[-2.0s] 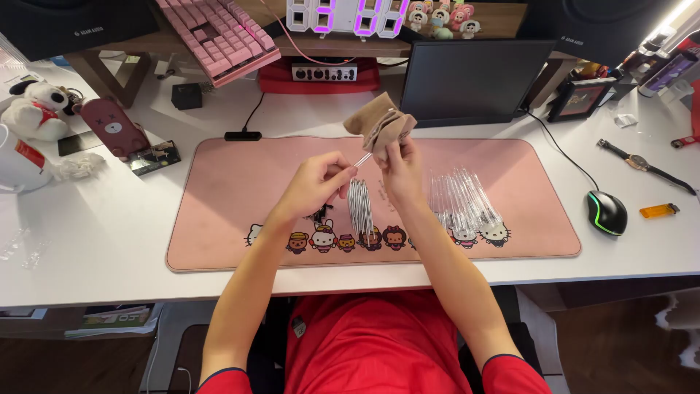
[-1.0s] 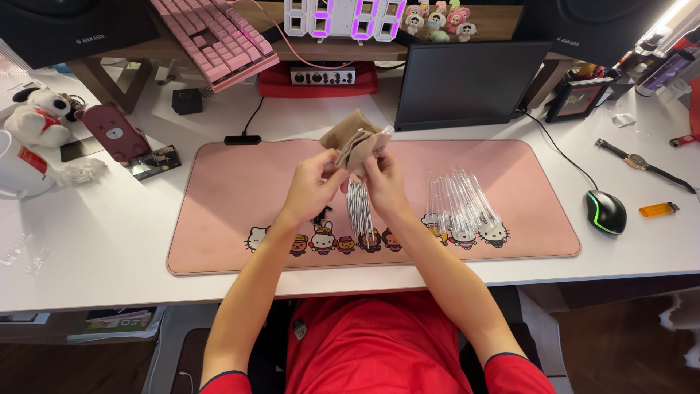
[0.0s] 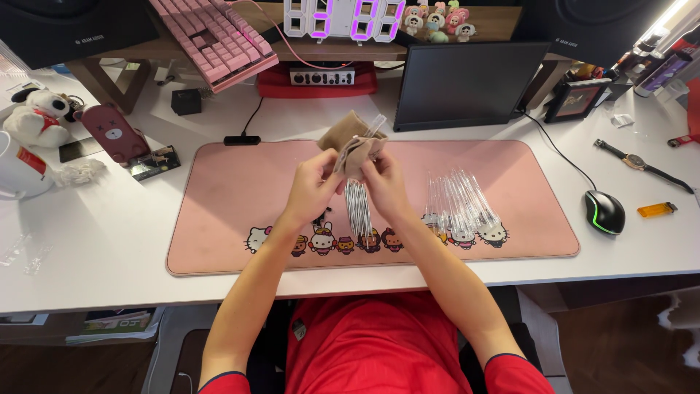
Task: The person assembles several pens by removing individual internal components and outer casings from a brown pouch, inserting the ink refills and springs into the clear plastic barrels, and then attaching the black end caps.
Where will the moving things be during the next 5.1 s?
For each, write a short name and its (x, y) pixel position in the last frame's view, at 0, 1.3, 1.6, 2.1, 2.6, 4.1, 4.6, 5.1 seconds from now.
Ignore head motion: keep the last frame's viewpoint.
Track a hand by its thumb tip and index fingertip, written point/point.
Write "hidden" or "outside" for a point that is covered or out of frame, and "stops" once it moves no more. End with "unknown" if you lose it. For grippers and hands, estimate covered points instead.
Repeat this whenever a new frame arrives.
brown cloth pouch: (352, 143) (366, 135) (362, 137) (356, 142) (349, 186) (342, 196) (354, 184) (361, 145)
clear plastic pen barrel: (359, 146) (354, 158) (353, 169) (377, 143) (355, 164) (321, 162) (265, 126) (358, 173)
left hand: (347, 166)/(348, 177) (350, 164)/(341, 172) (360, 170)/(341, 179) (351, 169)/(355, 182) (307, 140)/(333, 145) (321, 150)/(328, 157) (277, 132)/(289, 138) (360, 176)/(365, 184)
right hand: (359, 155)/(355, 159) (374, 147)/(370, 158) (368, 151)/(367, 159) (353, 158)/(351, 164) (356, 188)/(357, 199) (349, 188)/(349, 202) (361, 179)/(359, 181) (364, 152)/(360, 164)

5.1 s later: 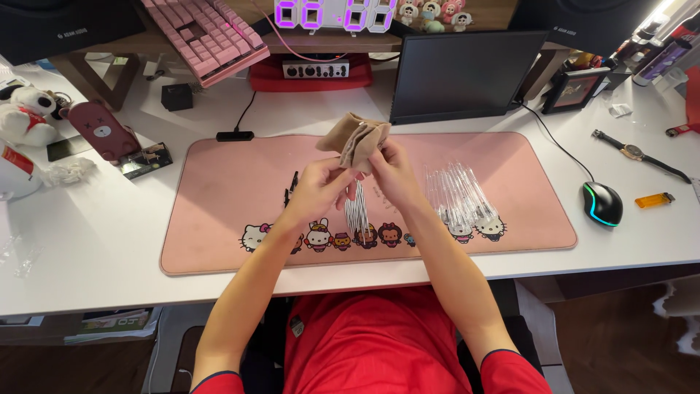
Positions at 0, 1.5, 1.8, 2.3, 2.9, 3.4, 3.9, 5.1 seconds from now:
brown cloth pouch: (354, 139) (336, 133) (346, 135) stops
clear plastic pen barrel: (352, 167) (296, 135) (295, 135) (301, 136) (291, 134) (291, 134) (275, 134) (273, 142)
left hand: (354, 170)/(359, 178) (298, 130)/(310, 140) (296, 130)/(308, 140) (304, 135)/(317, 146) (294, 131)/(306, 144) (293, 131)/(305, 144) (275, 147)/(287, 131) (270, 123)/(274, 136)
right hand: (358, 146)/(354, 158) (333, 112)/(371, 107) (506, 131)/(521, 122) (588, 195)/(597, 179) (591, 201)/(596, 187) (590, 201)/(596, 187) (587, 190)/(609, 176) (395, 203)/(396, 205)

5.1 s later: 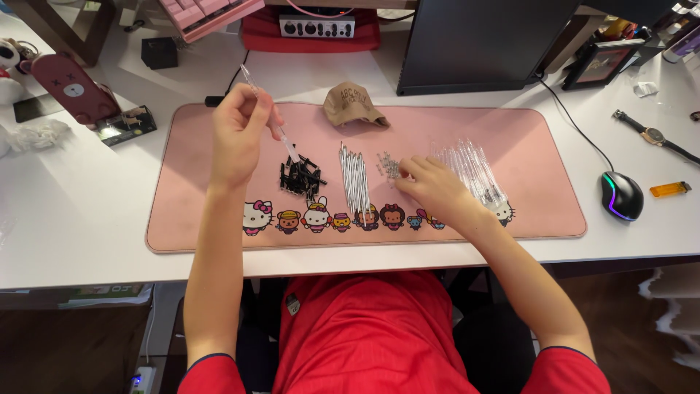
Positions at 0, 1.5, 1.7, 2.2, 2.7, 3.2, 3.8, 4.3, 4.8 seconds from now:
clear plastic pen barrel: (270, 115) (338, 104) (337, 99) (342, 105) (345, 108) (347, 111) (344, 110) (346, 109) (361, 118)
left hand: (267, 92)/(271, 108) (305, 96)/(304, 94) (303, 95)/(303, 91) (319, 105)/(320, 98) (324, 108)/(325, 100) (331, 113)/(331, 105) (330, 113)/(329, 104) (332, 115)/(331, 108) (342, 125)/(344, 122)
right hand: (401, 185)/(401, 187) (405, 100)/(408, 95) (405, 100)/(408, 96) (404, 100)/(405, 96) (398, 102)/(400, 98) (399, 102)/(398, 101) (398, 103)/(392, 96) (392, 108)/(391, 88) (403, 101)/(400, 89)

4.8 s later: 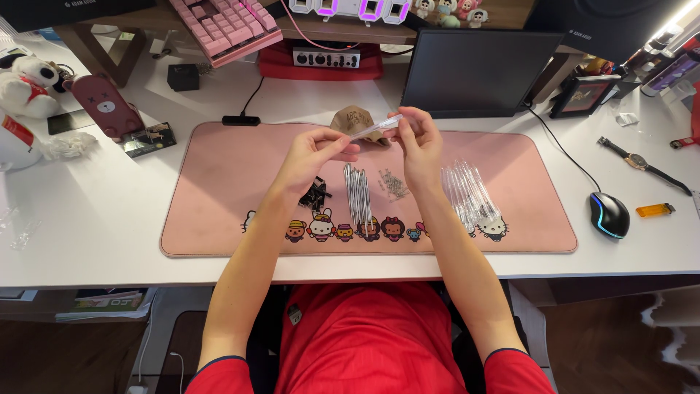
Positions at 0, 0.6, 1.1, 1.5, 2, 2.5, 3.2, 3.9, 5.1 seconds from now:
brown cloth pouch: (357, 123) (357, 123) (357, 123) (357, 123) (357, 123) (357, 123) (357, 123) (357, 123) (393, 89)
clear plastic pen barrel: (366, 132) (385, 125) (361, 149) (376, 139) (357, 162) (258, 165) (255, 195) stops
thin white ink refill: hidden hidden hidden hidden hidden hidden (368, 194) (376, 134) (345, 94)
left hand: (348, 140)/(350, 138) (326, 122)/(349, 134) (342, 131)/(362, 145) (344, 136)/(360, 144) (361, 164)/(367, 157) (265, 167)/(258, 166) (260, 190)/(250, 188) (342, 164)/(343, 164) (345, 125)/(348, 129)
right hand: (403, 120)/(401, 110) (425, 113)/(423, 106) (393, 123)/(390, 116) (414, 117)/(411, 109) (376, 131)/(373, 125) (376, 187)/(381, 193) (375, 189)/(384, 192) (375, 147)/(379, 149) (398, 91)/(398, 84)

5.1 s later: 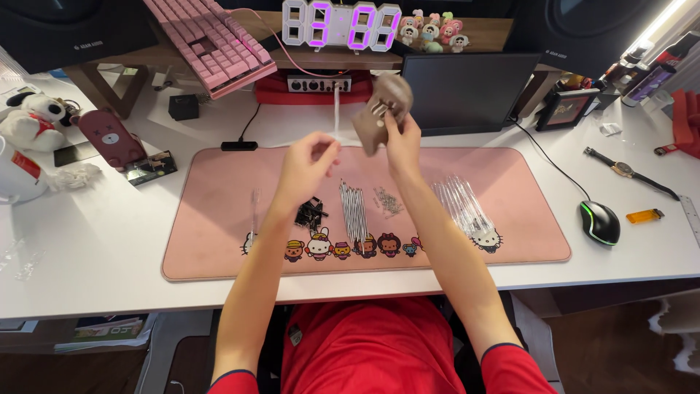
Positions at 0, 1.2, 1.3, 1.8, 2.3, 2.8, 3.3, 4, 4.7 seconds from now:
brown cloth pouch: (382, 112) (362, 143) (365, 139) (371, 132) (371, 137) (375, 134) stops
thin white ink refill: (337, 118) (378, 126) (381, 122) (366, 152) (365, 157) (362, 161) (364, 159) (368, 159) (366, 150)
left hand: (338, 147)/(341, 150) (359, 159)/(356, 167) (363, 156)/(359, 166) (367, 156)/(363, 165) (364, 161)/(359, 168) (361, 162)/(359, 164) (361, 163)/(360, 164) (364, 162)/(364, 161) (366, 151)/(363, 145)
right hand: (387, 113)/(387, 106) (369, 132)/(362, 142) (376, 130)/(369, 140) (382, 126)/(373, 125) (383, 135)/(376, 130) (387, 131)/(379, 124) (391, 130)/(383, 126) (390, 135)/(384, 128) (392, 136)/(386, 128)

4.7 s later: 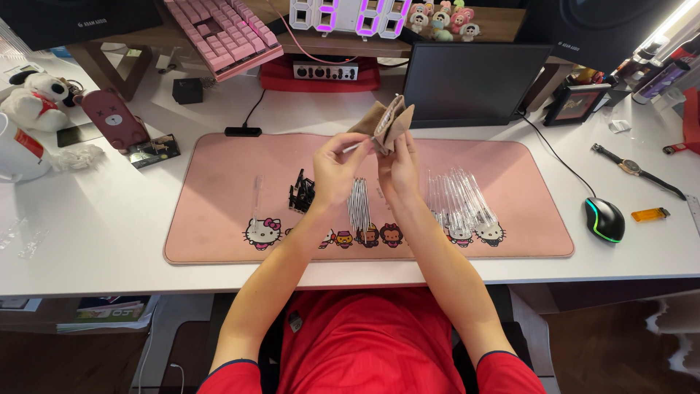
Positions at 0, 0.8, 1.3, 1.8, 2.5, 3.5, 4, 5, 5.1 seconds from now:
brown cloth pouch: (384, 123) (363, 135) (385, 126) (377, 130) (381, 127) (378, 129) (394, 120) (372, 132) (380, 125)
thin white ink refill: (372, 140) (359, 157) (374, 154) hidden hidden hidden (376, 146) hidden hidden
left hand: (372, 141)/(370, 135) (367, 142)/(365, 151) (376, 154)/(379, 152) (375, 151)/(376, 151) stops
right hand: (398, 126)/(393, 118) (375, 130)/(364, 136) (391, 124)/(385, 124) (382, 125)/(377, 124) (388, 121)/(381, 125) (384, 126)/(379, 129) (404, 119)/(402, 109) (378, 128)/(374, 126) (385, 127)/(382, 121)

